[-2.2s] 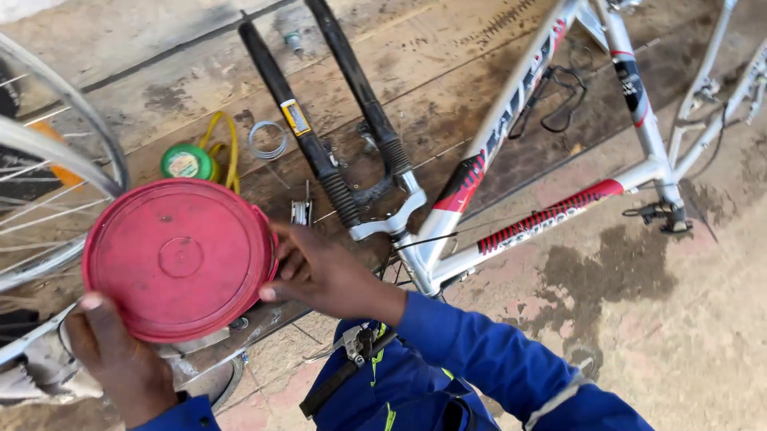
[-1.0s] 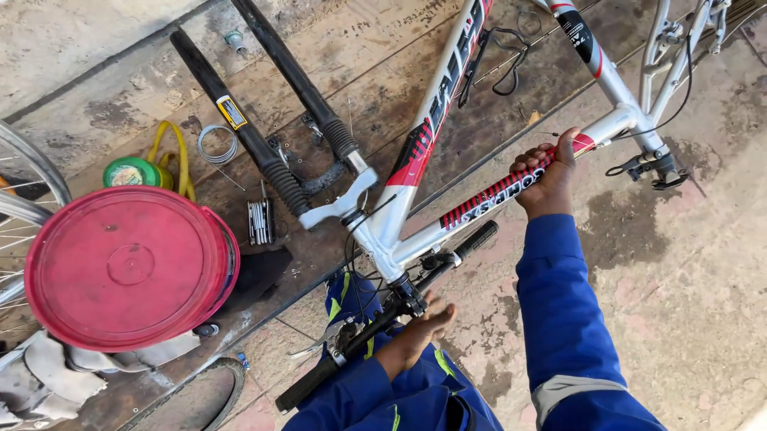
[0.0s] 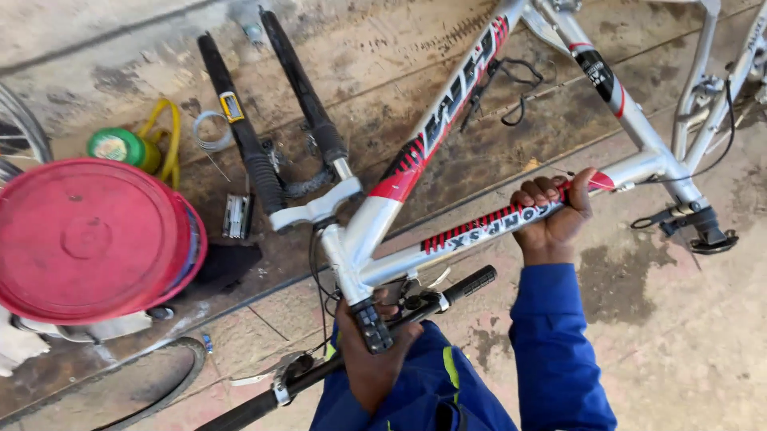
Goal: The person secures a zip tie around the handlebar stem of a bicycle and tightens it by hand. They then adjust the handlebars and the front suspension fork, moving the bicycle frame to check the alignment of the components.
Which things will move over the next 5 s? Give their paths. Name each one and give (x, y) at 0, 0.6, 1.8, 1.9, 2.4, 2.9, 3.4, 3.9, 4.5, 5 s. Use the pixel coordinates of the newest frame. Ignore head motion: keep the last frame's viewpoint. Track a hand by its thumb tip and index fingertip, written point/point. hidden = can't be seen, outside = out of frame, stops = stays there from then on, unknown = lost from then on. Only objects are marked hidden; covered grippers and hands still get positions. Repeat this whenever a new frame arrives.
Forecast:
silver and red bicycle frame with fork and handlebars: (434, 129) (438, 133) (437, 129) (435, 127) (468, 134) (479, 107) (456, 45) (434, 7) outside outside
left hand: (418, 333)/(361, 296) (393, 334)/(338, 313) (375, 336)/(337, 315) (370, 339)/(335, 317) (347, 352)/(331, 340) (306, 325)/(222, 299) (291, 298)/(266, 296) (327, 92)/(280, 63) outside outside
right hand: (593, 177)/(563, 194) (600, 192)/(583, 207) (562, 210)/(562, 218) (563, 218)/(563, 225) (596, 265)/(596, 263) (661, 240)/(649, 229) outside/(701, 40) outside outside outside

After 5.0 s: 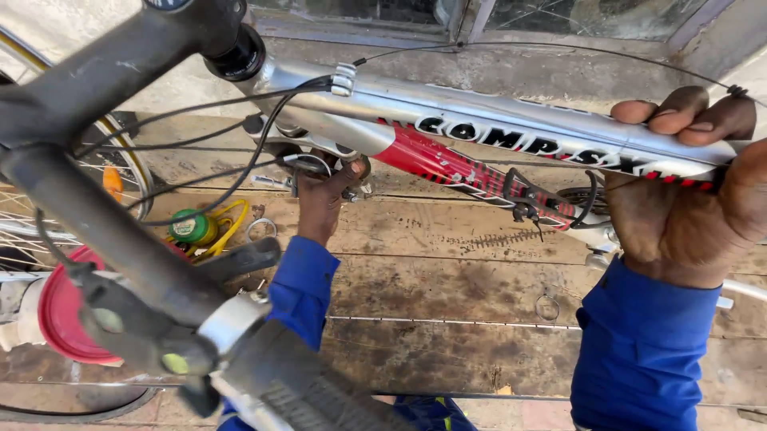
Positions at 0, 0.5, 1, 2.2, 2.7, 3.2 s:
silver and red bicycle frame with fork and handlebars: (470, 171) (499, 153) (486, 174) (493, 133) (495, 155) (488, 154)
left hand: (357, 166)/(337, 136) (365, 168)/(363, 141) (357, 219)/(368, 190) (371, 164)/(350, 131) (357, 173)/(338, 160) (349, 176)/(319, 139)
right hand: (761, 149)/(697, 145) outside outside (625, 151)/(583, 163) unknown

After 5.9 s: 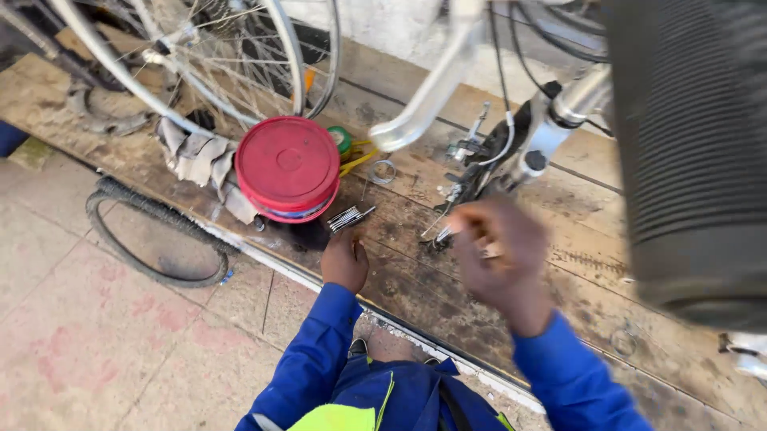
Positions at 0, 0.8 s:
left hand: (359, 242)/(363, 233) (343, 236)/(340, 211)
right hand: (450, 218)/(455, 213) (344, 234)/(340, 212)

